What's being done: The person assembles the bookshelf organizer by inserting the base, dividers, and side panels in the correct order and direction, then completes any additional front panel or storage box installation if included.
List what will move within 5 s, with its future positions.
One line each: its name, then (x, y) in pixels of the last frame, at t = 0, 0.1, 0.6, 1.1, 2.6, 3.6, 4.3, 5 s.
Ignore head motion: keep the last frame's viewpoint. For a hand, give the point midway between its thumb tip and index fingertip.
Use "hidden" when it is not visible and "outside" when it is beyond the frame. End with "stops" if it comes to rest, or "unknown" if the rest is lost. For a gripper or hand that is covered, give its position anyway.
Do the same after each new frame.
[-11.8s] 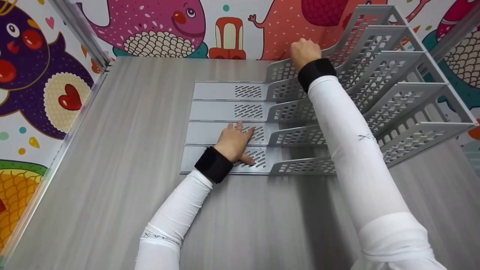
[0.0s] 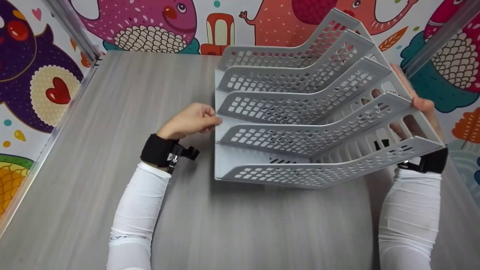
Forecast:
gray perforated divider rack: (323, 113) (313, 109) (279, 103) (278, 106) (277, 107) (276, 107) (277, 107) (256, 102)
large gray slotted panel: (264, 124) (253, 120) (220, 111) (236, 106) (234, 108) (235, 109) (230, 109) (203, 99)
left hand: (216, 126) (211, 115) (210, 57) (247, 44) (248, 41) (247, 21) (250, 102) (221, 100)

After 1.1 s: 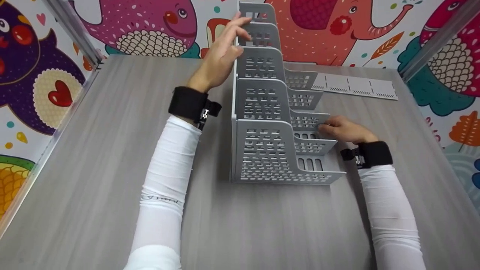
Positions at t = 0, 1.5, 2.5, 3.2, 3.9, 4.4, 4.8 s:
gray perforated divider rack: (276, 109) (275, 110) (275, 110) (276, 110) (255, 105) (254, 101) (255, 100)
large gray slotted panel: (235, 109) (233, 111) (235, 112) (229, 112) (202, 102) (204, 99) (203, 97)
narrow gray front panel: (349, 85) (349, 85) (349, 85) (349, 85) (349, 85) (350, 84) (354, 102)
left hand: (245, 48) (247, 46) (246, 26) (248, 104) (219, 102) stops
right hand: (319, 134) (320, 133) (320, 133) (322, 133) (299, 123) (310, 96) (320, 104)

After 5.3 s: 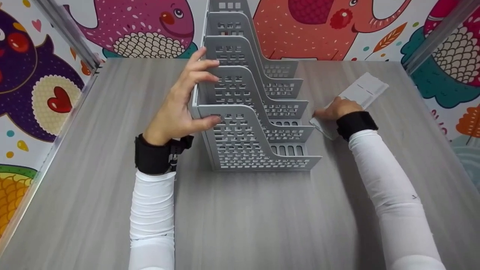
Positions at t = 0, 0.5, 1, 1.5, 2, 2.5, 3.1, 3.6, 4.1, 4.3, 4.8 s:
gray perforated divider rack: (253, 101) (253, 101) (254, 101) (254, 101) (254, 101) (260, 94) stops
large gray slotted panel: (200, 100) (200, 101) (200, 100) (200, 100) (200, 99) (207, 91) stops
narrow gray front panel: (350, 103) (330, 108) (326, 110) (338, 105) (339, 105) (327, 95) (324, 89) (329, 87) (324, 88) (321, 88) (319, 88)
left hand: (220, 101) (219, 100) (219, 100) (219, 99) (220, 104) (217, 92) (218, 89) (221, 92) stops
right hand: (324, 114) (317, 125) (319, 126) (333, 110) (335, 111) (329, 97) (325, 97) (329, 95) (327, 92) (326, 92) (326, 87)

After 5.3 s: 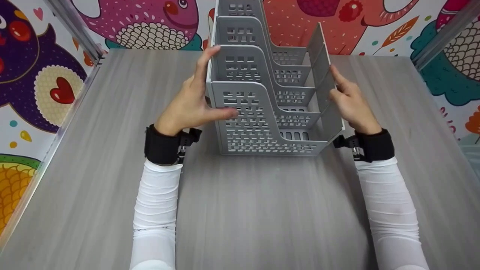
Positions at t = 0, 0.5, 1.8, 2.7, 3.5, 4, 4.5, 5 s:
narrow gray front panel: (323, 82) (324, 82) (322, 83) (320, 84) (319, 87) (318, 89) stops
right hand: (331, 80) (332, 80) (331, 81) (322, 76) (312, 72) (307, 81) (306, 88) (307, 89)

